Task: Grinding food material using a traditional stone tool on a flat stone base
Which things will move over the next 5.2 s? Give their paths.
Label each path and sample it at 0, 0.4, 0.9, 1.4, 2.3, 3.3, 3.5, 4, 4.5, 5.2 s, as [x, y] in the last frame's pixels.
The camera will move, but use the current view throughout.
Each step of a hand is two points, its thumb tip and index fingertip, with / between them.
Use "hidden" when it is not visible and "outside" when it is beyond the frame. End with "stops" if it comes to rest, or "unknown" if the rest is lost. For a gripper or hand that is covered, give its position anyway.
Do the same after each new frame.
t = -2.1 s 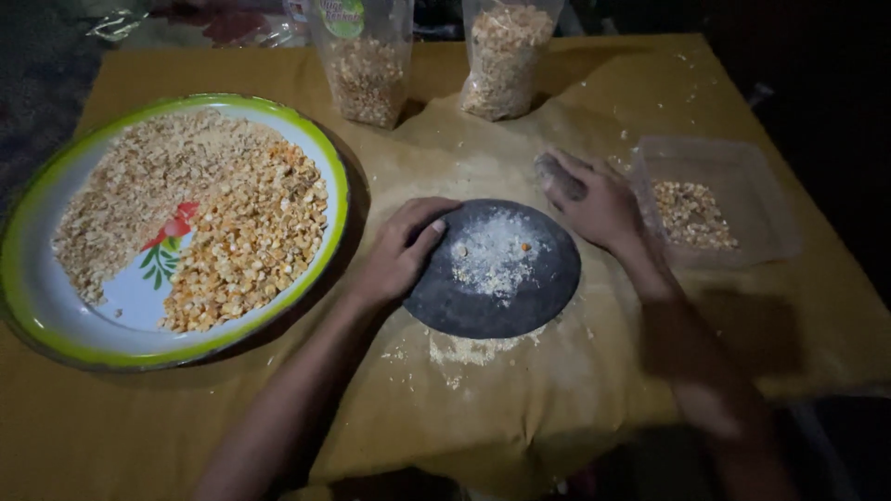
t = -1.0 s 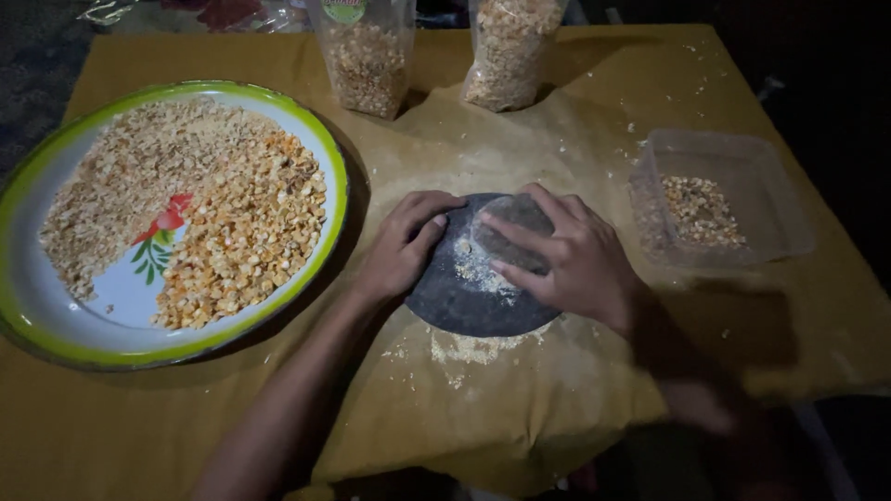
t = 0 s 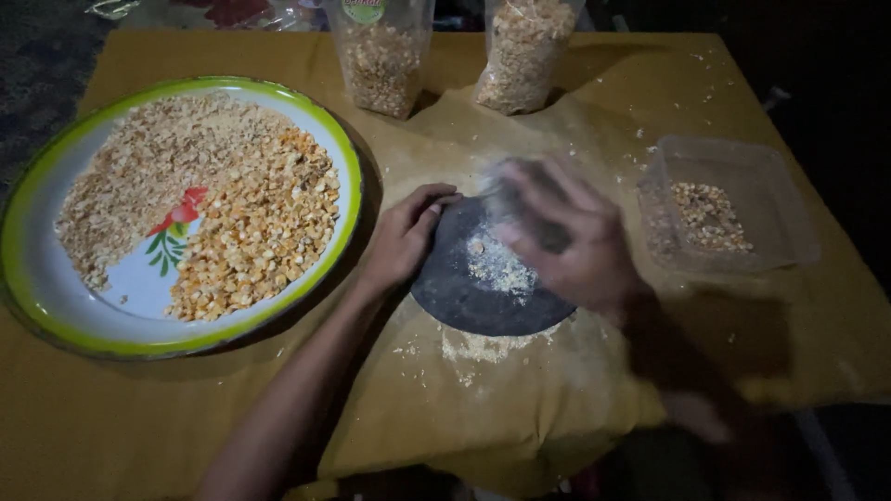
grey oval pounding stone: [526, 209] [486, 209] [486, 209] [490, 207] [470, 225] [469, 228] [521, 203] [569, 174] [583, 184] [583, 184]
corn kernel: [476, 248] [476, 248] [476, 248] [476, 248] [476, 248] [476, 248] [476, 248] [476, 248] [484, 239] [465, 233]
left hand: [438, 202]/[457, 185] [433, 202]/[449, 187] [427, 202]/[446, 185] [433, 201]/[450, 186] [428, 202]/[449, 186] [429, 201]/[448, 189] [428, 204]/[447, 191] [446, 209]/[452, 198] [482, 242]/[480, 225] [463, 224]/[461, 220]
right hand: [494, 225]/[496, 162] [465, 230]/[459, 176] [467, 233]/[465, 180] [463, 229]/[462, 182] [450, 248]/[442, 203] [448, 255]/[440, 211] [496, 224]/[499, 172] [547, 186]/[561, 154] [541, 206]/[537, 198] [524, 228]/[518, 225]

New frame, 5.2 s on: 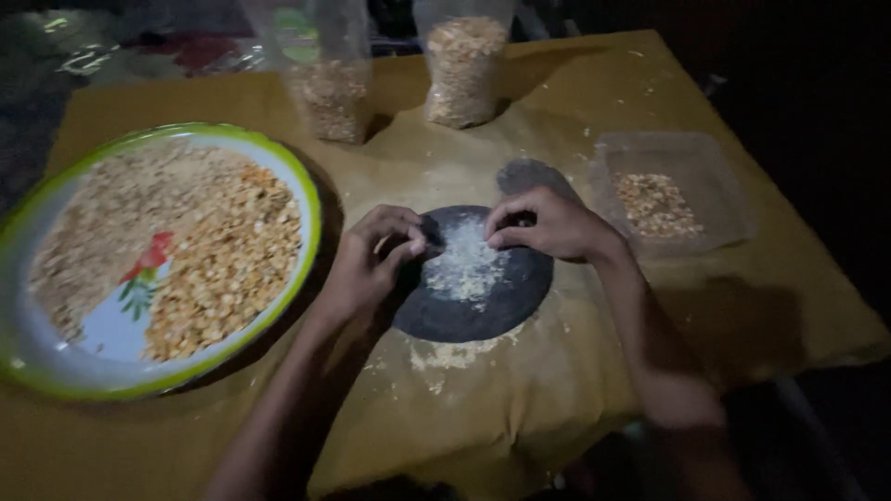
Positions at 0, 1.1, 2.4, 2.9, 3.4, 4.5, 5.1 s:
corn kernel: [425, 249] [264, 250] hidden hidden hidden hidden hidden
corn kernel: [490, 242] [338, 224] hidden hidden hidden hidden hidden
left hand: [423, 240]/[422, 237] [268, 253]/[262, 252] [636, 172]/[624, 182] [617, 175]/[612, 182] [613, 181]/[614, 173] [455, 274]/[452, 265] [447, 270]/[445, 263]
right hand: [483, 238]/[478, 235] [335, 231]/[329, 218] [653, 195]/[638, 203] [655, 194]/[637, 203] [654, 191]/[640, 188] [495, 251]/[495, 252] [498, 258]/[493, 250]

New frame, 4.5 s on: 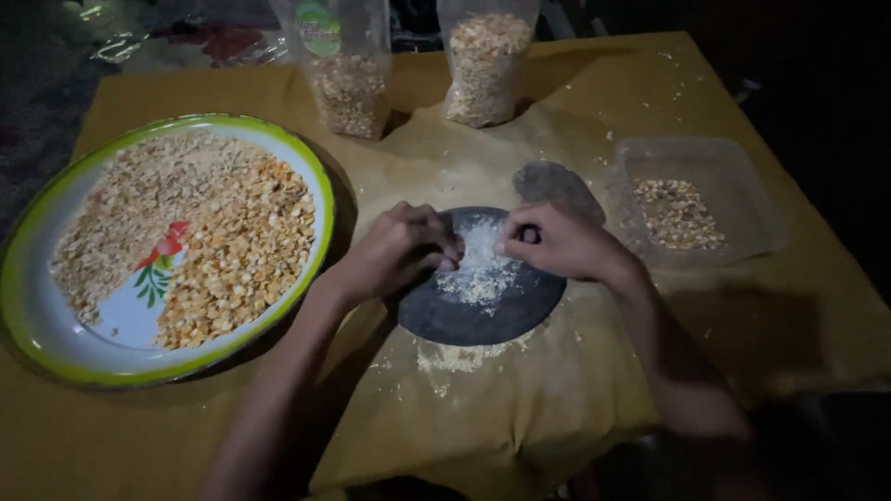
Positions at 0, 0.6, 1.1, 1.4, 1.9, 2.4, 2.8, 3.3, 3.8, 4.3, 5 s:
grey oval pounding stone: [558, 193] [558, 193] [551, 191] [549, 190] [547, 188] [511, 222] [489, 240] [487, 239] [488, 242] [485, 238] [428, 254]
left hand: [460, 270]/[457, 261] [452, 265]/[451, 258] [436, 237]/[449, 216] [431, 235]/[444, 212] [430, 234]/[446, 211] [429, 233]/[447, 210] [429, 232]/[448, 208] [430, 231]/[449, 208] [431, 232]/[450, 209] [429, 232]/[449, 209] [413, 217]/[430, 207]
right hand: [502, 248]/[502, 250] [505, 255]/[500, 247] [523, 202]/[524, 168] [516, 206]/[528, 165] [519, 200]/[527, 144] [487, 244]/[488, 193] [476, 268]/[465, 217] [471, 270]/[466, 214] [470, 274]/[462, 227] [466, 267]/[458, 219] [410, 290]/[409, 252]

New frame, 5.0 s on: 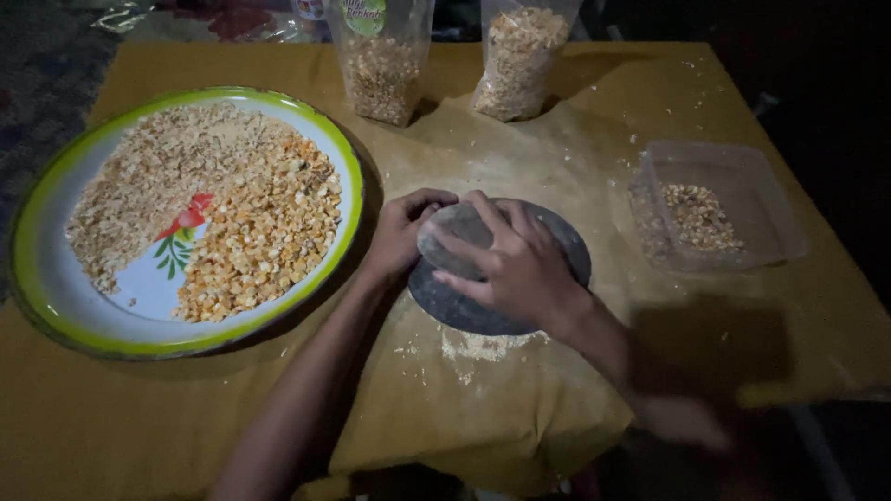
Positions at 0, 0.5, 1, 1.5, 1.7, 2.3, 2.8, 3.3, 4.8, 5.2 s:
grey oval pounding stone: [461, 241] [463, 233] [468, 235] [464, 237] [477, 230] [497, 217] [572, 177] [583, 187] stops
corn kernel: [483, 249] [483, 249] [483, 249] [483, 249] [483, 249] [483, 249] [483, 249] [488, 241] [320, 246] [244, 229]
corn kernel: [531, 244] [531, 244] [531, 244] [531, 244] [531, 244] [531, 244] [531, 244] [531, 244] [351, 247] [307, 217]
left hand: [439, 205]/[456, 196] [439, 205]/[458, 196] [436, 207]/[461, 197] [435, 207]/[459, 197] [435, 206]/[459, 195] [428, 209]/[454, 199] [429, 209]/[455, 201] [480, 243]/[480, 230] [323, 256]/[319, 240] [254, 229]/[252, 226]
right hand: [440, 275]/[441, 237] [443, 262]/[434, 216] [447, 266]/[441, 218] [447, 269]/[439, 223] [451, 253]/[448, 202] [471, 238]/[477, 187] [548, 194]/[567, 157] [552, 174]/[542, 171] [359, 255]/[354, 238] [312, 223]/[305, 217]

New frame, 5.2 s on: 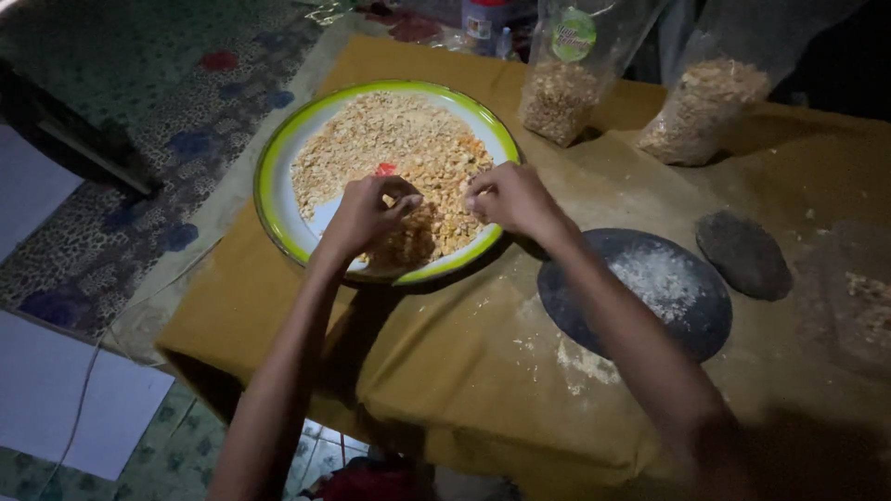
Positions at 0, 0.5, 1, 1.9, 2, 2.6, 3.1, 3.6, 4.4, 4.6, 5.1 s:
left hand: [422, 202]/[419, 199] [604, 234]/[600, 231] [852, 294]/[854, 277] [841, 276]/[840, 275] [836, 276]/[840, 273] [833, 290]/[843, 288] [826, 298]/[826, 296] outside [626, 287]/[631, 280] [637, 278]/[632, 274] [638, 269]/[635, 262]
right hand: [467, 210]/[463, 204] [678, 237]/[675, 223] [887, 302]/[877, 289] [876, 304]/[858, 299] [873, 300]/[864, 293] [873, 311]/[860, 304] [862, 319]/[860, 324] outside [671, 282]/[668, 277] [676, 280]/[670, 276] [706, 244]/[719, 215]

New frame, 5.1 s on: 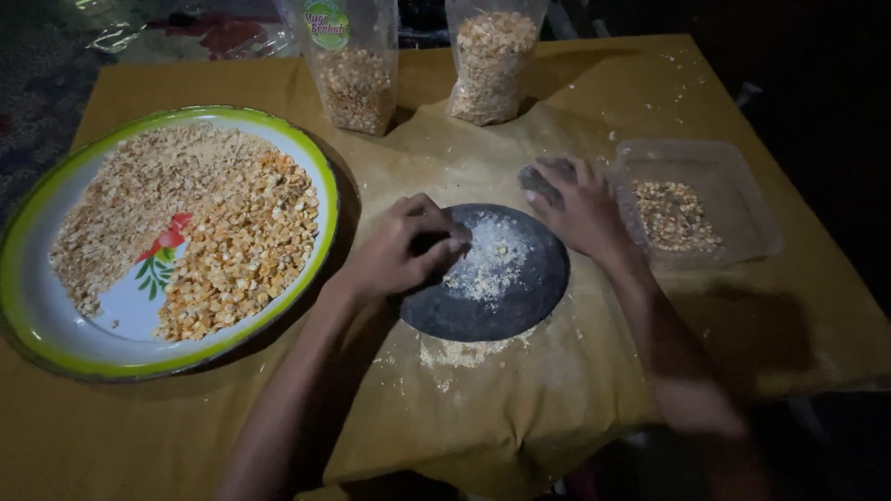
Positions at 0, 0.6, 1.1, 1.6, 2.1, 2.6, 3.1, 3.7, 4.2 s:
grey oval pounding stone: [555, 186] [554, 181] [496, 236] [492, 238] [494, 235] [500, 225] [494, 233] [496, 230] [453, 243]
left hand: [465, 246]/[464, 239] [438, 228]/[453, 210] [436, 226]/[454, 210] [438, 225]/[458, 210] [438, 224]/[458, 207] [438, 224]/[458, 208] [437, 225]/[458, 208] [436, 224]/[458, 209] [416, 219]/[441, 205]
right hand: [531, 196]/[535, 164] [532, 193]/[542, 155] [479, 261]/[468, 215] [473, 265]/[466, 219] [475, 262]/[470, 217] [481, 246]/[475, 199] [475, 256]/[469, 213] [478, 252]/[473, 206] [435, 269]/[425, 219]

